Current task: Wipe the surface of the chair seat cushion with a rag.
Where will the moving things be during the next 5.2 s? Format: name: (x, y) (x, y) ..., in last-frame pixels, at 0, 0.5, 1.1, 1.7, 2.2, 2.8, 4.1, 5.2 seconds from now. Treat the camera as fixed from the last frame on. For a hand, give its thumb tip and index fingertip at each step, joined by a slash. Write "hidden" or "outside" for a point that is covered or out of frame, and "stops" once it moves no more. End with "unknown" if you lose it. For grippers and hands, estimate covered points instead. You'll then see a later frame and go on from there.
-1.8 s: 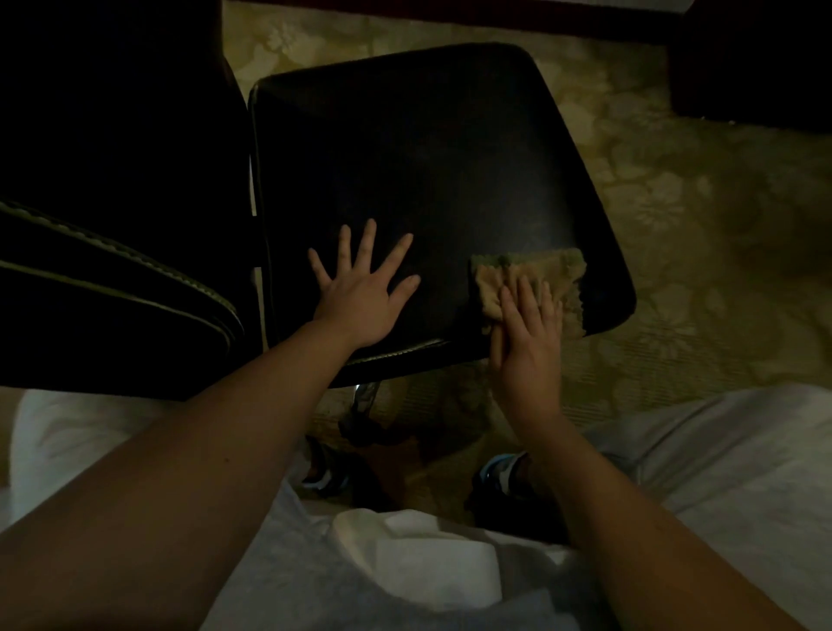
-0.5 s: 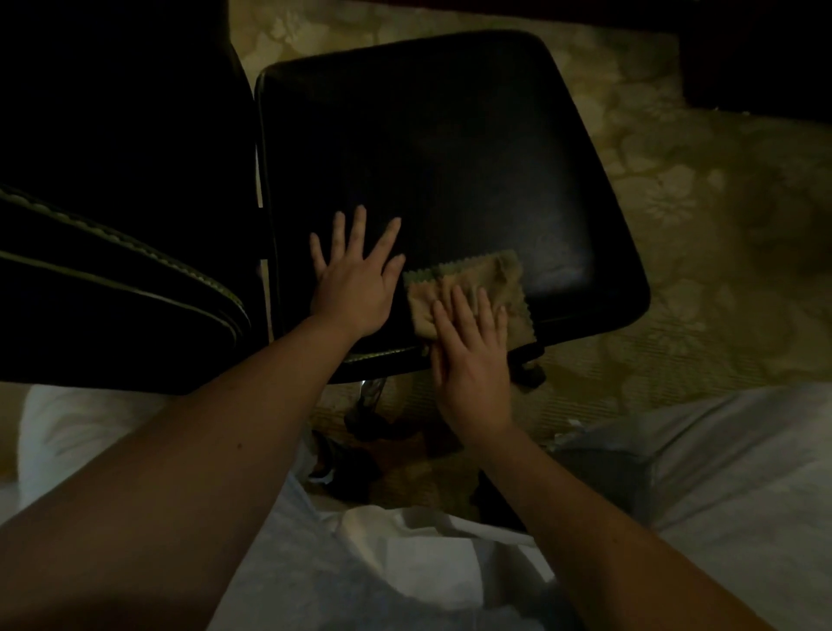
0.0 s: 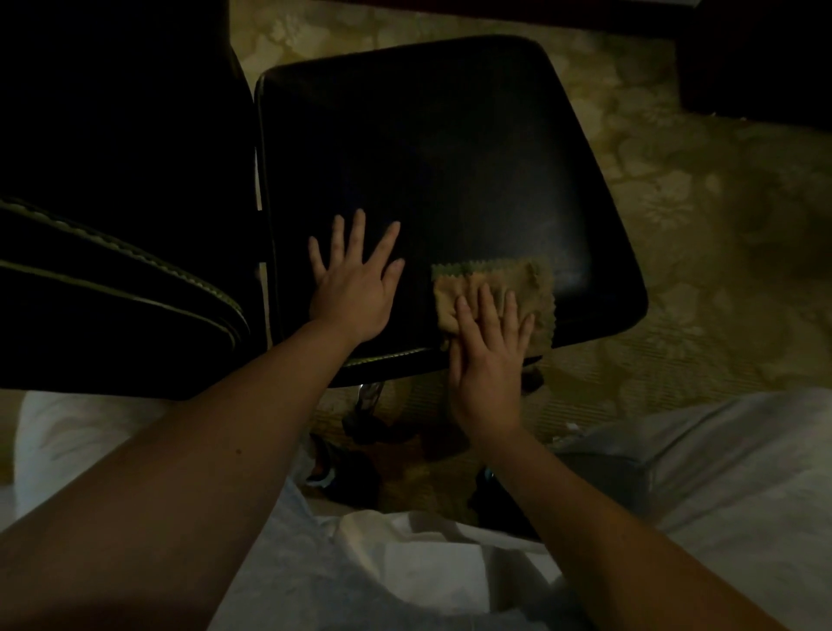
tan rag with zigzag edges: (494, 306) (492, 307) (462, 308) (441, 305) (437, 304) (406, 309) (368, 314) (349, 314)
left hand: (396, 259)/(390, 218) (395, 259)/(390, 219) (392, 256)/(389, 217) (373, 243)/(380, 217) (492, 334)/(488, 278) (454, 337)/(454, 282) (397, 320)/(379, 282) (371, 325)/(360, 284)
right hand: (457, 334)/(462, 294) (460, 340)/(462, 300) (432, 346)/(430, 305) (404, 345)/(402, 305) (519, 290)/(501, 259) (490, 305)/(486, 270) (465, 289)/(463, 256) (442, 264)/(444, 230)

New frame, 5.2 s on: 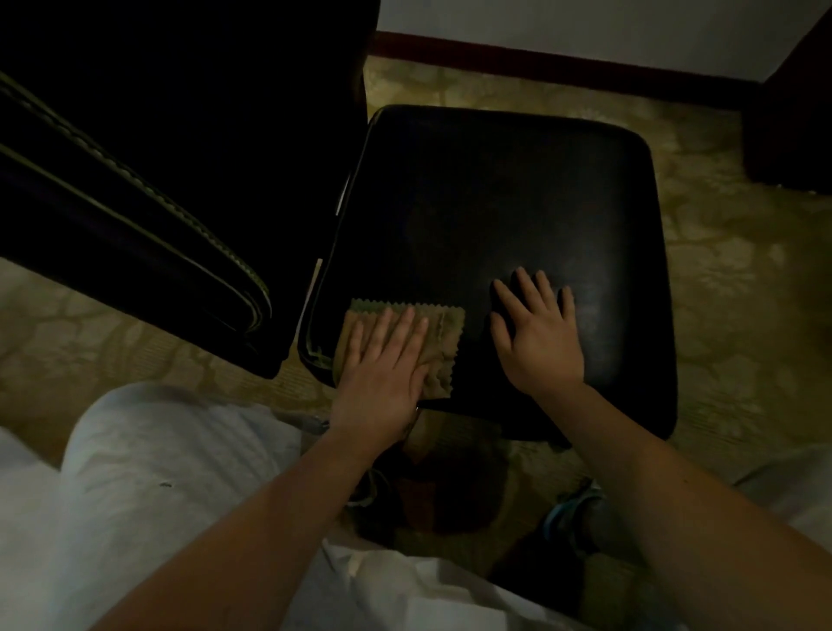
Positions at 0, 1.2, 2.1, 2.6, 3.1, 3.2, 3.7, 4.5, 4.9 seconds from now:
tan rag with zigzag edges: (400, 349) (392, 347) (397, 346) (370, 340) (362, 337) (375, 342) (349, 332) (346, 328) (345, 319)
left hand: (421, 362)/(414, 321) (413, 364)/(409, 321) (426, 356)/(409, 314) (396, 346)/(384, 306) (389, 346)/(378, 306) (406, 349)/(390, 312) (370, 338)/(363, 297) (371, 355)/(342, 315) (375, 328)/(333, 286)
right hand: (496, 312)/(500, 279) (478, 309)/(485, 275) (478, 309)/(487, 275) (445, 305)/(449, 270) (431, 303)/(429, 272) stops

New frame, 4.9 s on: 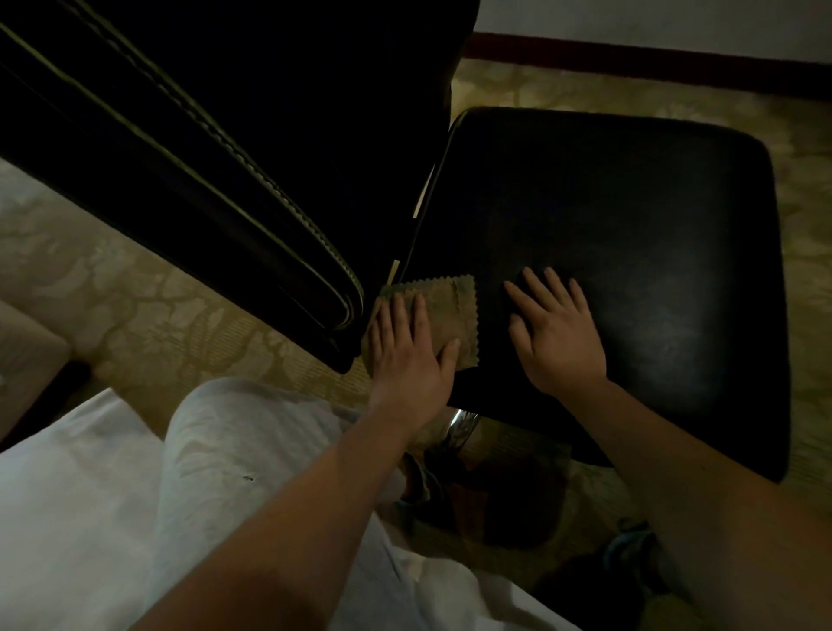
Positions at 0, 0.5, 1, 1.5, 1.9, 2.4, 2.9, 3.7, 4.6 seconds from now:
tan rag with zigzag edges: (422, 324) (422, 329) (428, 303) (429, 321) (437, 298) (442, 282) (439, 298) (432, 320) (446, 262)
left hand: (452, 336)/(412, 291) (448, 350)/(405, 309) (448, 318)/(412, 276) (453, 335)/(414, 292) (456, 315)/(420, 272) (460, 296)/(427, 255) (463, 317)/(425, 274) (455, 340)/(413, 296) (461, 272)/(427, 233)
right hand: (514, 313)/(510, 282) (508, 314)/(509, 281) (503, 315)/(509, 281) (502, 321)/(511, 283) (505, 313)/(510, 280) (498, 294)/(501, 258) (496, 293)/(500, 257) (500, 283)/(505, 244) (499, 284)/(504, 245)

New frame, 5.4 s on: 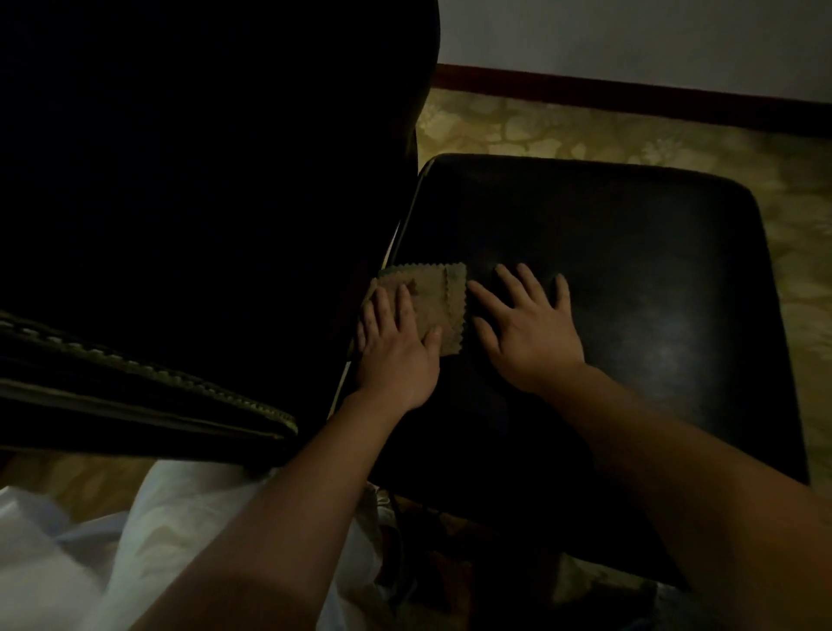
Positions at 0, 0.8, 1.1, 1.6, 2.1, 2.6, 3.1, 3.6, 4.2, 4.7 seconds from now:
tan rag with zigzag edges: (416, 308) (417, 303) (415, 312) (419, 314) (424, 293) (430, 273) (425, 286) (428, 269) (434, 251) (432, 247)
left hand: (433, 322)/(395, 281) (437, 321)/(400, 277) (438, 325)/(407, 280) (438, 330)/(413, 283) (444, 306)/(417, 263) (447, 284)/(422, 241) (444, 295)/(419, 252) (447, 280)/(419, 239) (458, 260)/(430, 222) (461, 249)/(426, 213)
right hand: (474, 315)/(470, 278) (474, 305)/(478, 260) (473, 307)/(478, 261) (474, 306)/(485, 261) (476, 300)/(485, 252) (484, 282)/(492, 235) (489, 269)/(492, 222) (491, 264)/(496, 220) (504, 242)/(502, 211) (500, 246)/(501, 211)

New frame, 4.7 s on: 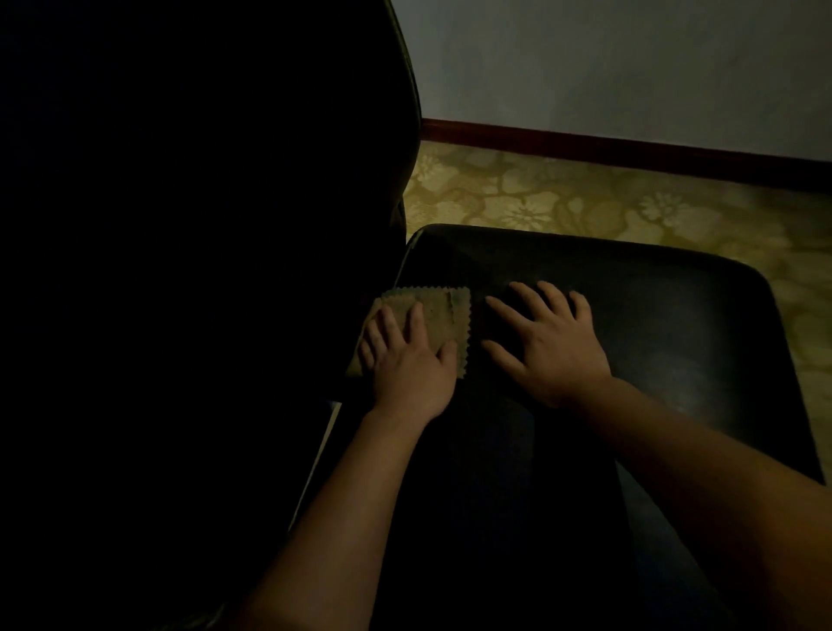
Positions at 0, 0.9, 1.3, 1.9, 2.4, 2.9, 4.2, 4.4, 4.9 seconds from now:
tan rag with zigzag edges: (415, 332) (429, 310) (421, 344) (425, 328) (434, 283) (433, 290) (442, 279) (446, 254) (446, 268)
left hand: (445, 336)/(408, 295) (446, 310)/(416, 273) (437, 345)/(404, 304) (443, 331)/(408, 291) (453, 282)/(418, 250) (451, 288)/(414, 257) (460, 279)/(426, 247) (461, 253)/(427, 225) (464, 272)/(432, 239)
right hand: (487, 340)/(490, 294) (488, 337)/(492, 290) (488, 340)/(490, 290) (487, 339)/(490, 289) (487, 337)/(492, 289) (504, 319)/(505, 273) stops

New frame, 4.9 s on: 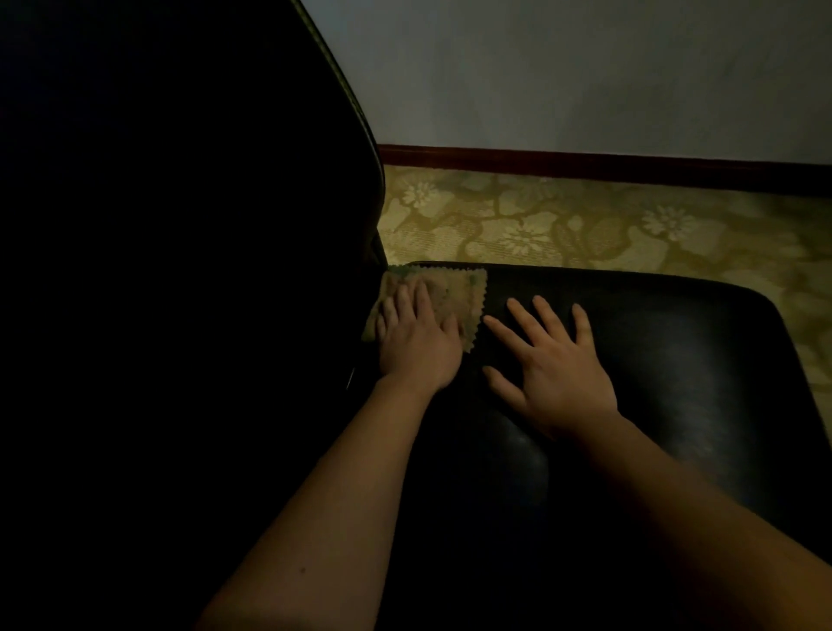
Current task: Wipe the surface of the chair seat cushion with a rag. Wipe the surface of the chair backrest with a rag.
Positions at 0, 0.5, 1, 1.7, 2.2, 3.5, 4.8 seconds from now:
tan rag with zigzag edges: (428, 308) (440, 280) (450, 403) (475, 578) (481, 523) outside hidden
left hand: (446, 312)/(412, 279) (451, 277)/(441, 256) (454, 413)/(446, 380) outside/(447, 566) (445, 605)/(400, 502) outside unknown
right hand: (485, 365)/(488, 314) (486, 365)/(491, 313) (513, 442)/(506, 385) outside/(489, 630) (431, 567)/(430, 496) outside unknown

